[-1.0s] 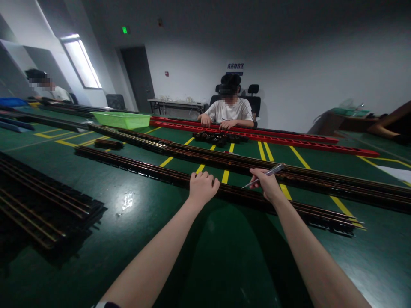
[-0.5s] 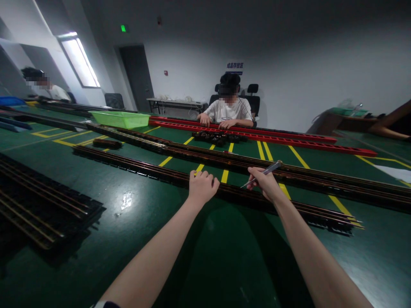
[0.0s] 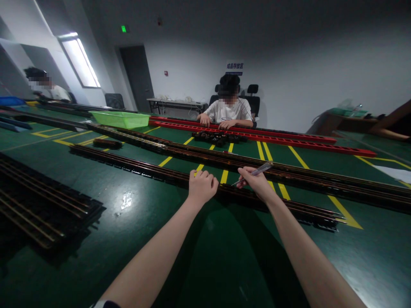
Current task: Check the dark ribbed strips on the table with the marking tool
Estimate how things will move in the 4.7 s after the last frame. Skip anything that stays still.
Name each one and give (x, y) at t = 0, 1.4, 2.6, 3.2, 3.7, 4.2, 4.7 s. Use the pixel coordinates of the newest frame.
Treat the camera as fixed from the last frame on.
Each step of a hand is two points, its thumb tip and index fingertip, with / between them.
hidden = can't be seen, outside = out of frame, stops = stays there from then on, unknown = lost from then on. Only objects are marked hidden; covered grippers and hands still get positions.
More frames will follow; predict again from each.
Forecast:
silver marking pen tool: (253, 174) (258, 175) (264, 174) (264, 172) (263, 172) (254, 173) (249, 175)
long dark ribbed strip: (181, 178) (179, 178) (179, 178) (179, 178) (177, 177) (171, 175) (167, 174)
right hand: (235, 168)/(240, 179) (240, 170)/(245, 181) (248, 169)/(252, 179) (246, 168)/(250, 179) (246, 167)/(249, 179) (239, 166)/(240, 179) (234, 170)/(235, 181)

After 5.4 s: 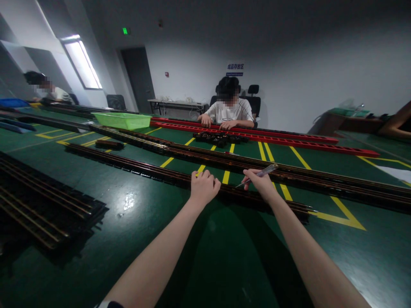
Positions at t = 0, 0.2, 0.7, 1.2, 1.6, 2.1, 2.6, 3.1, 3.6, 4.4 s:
silver marking pen tool: (258, 175) (261, 175) (265, 175) (267, 174) (265, 173) (265, 173) (257, 173) (250, 175) (253, 175) (263, 176)
long dark ribbed strip: (170, 176) (170, 177) (170, 177) (170, 177) (169, 176) (168, 176) (162, 173) (155, 172) stops
right hand: (242, 170)/(243, 181) (245, 170)/(246, 182) (250, 171)/(251, 181) (250, 169)/(255, 180) (250, 169)/(254, 180) (250, 167)/(251, 180) (242, 165)/(245, 180) (232, 168)/(235, 180) (235, 169)/(240, 181) (245, 171)/(250, 182)

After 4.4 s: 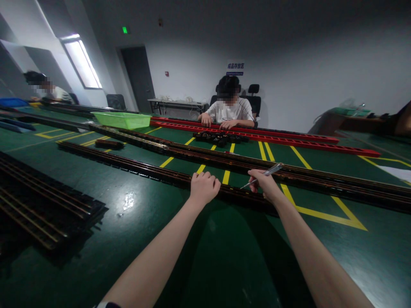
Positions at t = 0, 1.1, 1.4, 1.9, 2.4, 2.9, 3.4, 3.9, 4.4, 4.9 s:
long dark ribbed strip: (152, 171) (152, 171) (152, 171) (150, 171) (143, 170) (142, 169) (143, 170) (142, 170) (139, 169) (133, 167)
left hand: (216, 178)/(214, 184) (213, 175)/(212, 186) (211, 176)/(212, 184) (209, 176)/(209, 184) (197, 175)/(198, 180) (202, 171)/(200, 175) (225, 181)/(222, 187) (226, 180)/(223, 188) (219, 176)/(219, 187) (209, 174)/(208, 184)
right hand: (246, 171)/(250, 182) (249, 171)/(253, 182) (249, 171)/(253, 182) (247, 170)/(251, 181) (238, 171)/(243, 182) (242, 172)/(245, 183) (247, 172)/(250, 181) (248, 171)/(252, 182) (245, 170)/(248, 181) (238, 172)/(242, 182)

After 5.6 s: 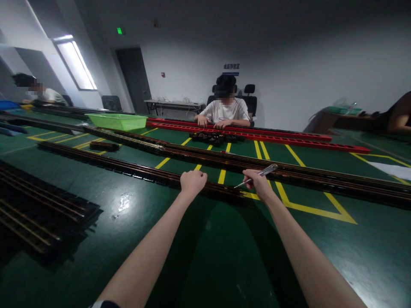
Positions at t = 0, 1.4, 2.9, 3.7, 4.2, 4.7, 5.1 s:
silver marking pen tool: (258, 175) (265, 178) (246, 201) (232, 209) (191, 208) (157, 206) (127, 208)
long dark ribbed strip: (127, 169) (127, 168) (109, 168) (84, 177) (42, 177) (13, 173) outside
left hand: (203, 173)/(202, 183) (204, 172)/(203, 183) (205, 175)/(203, 185) (190, 180)/(189, 191) (153, 179)/(155, 188) (130, 179)/(130, 186) (113, 181)/(112, 185)
right hand: (242, 171)/(245, 182) (250, 175)/(254, 184) (229, 195)/(239, 197) (217, 204)/(227, 206) (183, 207)/(186, 207) (152, 205)/(151, 204) (127, 204)/(124, 202)

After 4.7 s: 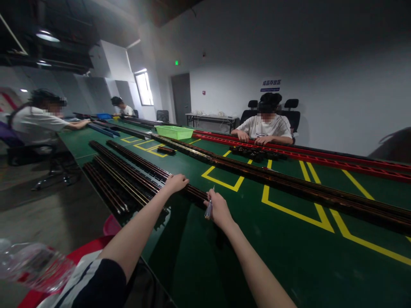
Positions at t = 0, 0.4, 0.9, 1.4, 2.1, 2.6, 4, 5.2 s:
silver marking pen tool: (210, 204) (188, 200) (184, 197) (254, 199) (320, 213) (312, 206) (309, 220) (300, 218)
long dark ribbed strip: (143, 163) (133, 162) (131, 161) (142, 163) stops
long dark ribbed strip: (308, 195) (308, 195) (308, 195) (308, 195) (308, 195) (357, 206) (382, 247) (366, 237)
left hand: (188, 179)/(185, 184) (176, 178)/(172, 181) (175, 179)/(175, 180) (222, 188)/(222, 190) (269, 193)/(270, 182) (264, 185)/(267, 176) (259, 199)/(257, 192) (199, 170)/(190, 167)
right hand: (206, 203)/(205, 202) (189, 198)/(187, 196) (179, 194)/(182, 191) (250, 193)/(253, 193) (315, 212)/(317, 200) (310, 205)/(312, 199) (299, 210)/(308, 212) (289, 212)/(298, 215)

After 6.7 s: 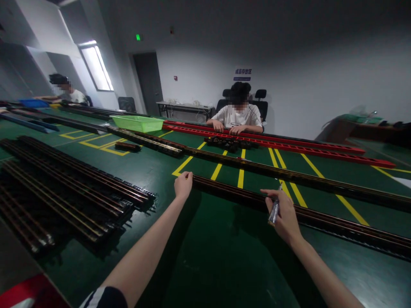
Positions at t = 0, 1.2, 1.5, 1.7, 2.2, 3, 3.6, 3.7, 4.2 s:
silver marking pen tool: (275, 207) (219, 182) (217, 181) (216, 182) (218, 181) (223, 179) (225, 185) (228, 182) (229, 182)
long dark ribbed strip: (328, 224) (294, 210) (294, 211) (294, 212) (295, 212) (296, 212) (302, 216) stops
left hand: (191, 173)/(194, 176) (193, 172)/(195, 175) (192, 172)/(195, 176) (192, 172)/(195, 176) (191, 172)/(195, 176) (193, 171)/(197, 173) (200, 184)/(207, 177) stops
right hand: (267, 199)/(265, 196) (204, 179)/(205, 183) (203, 179)/(204, 182) (203, 181)/(203, 182) (205, 180)/(206, 182) (208, 179)/(209, 183) (212, 184)/(212, 186) (214, 182)/(214, 185) (216, 181)/(215, 185)

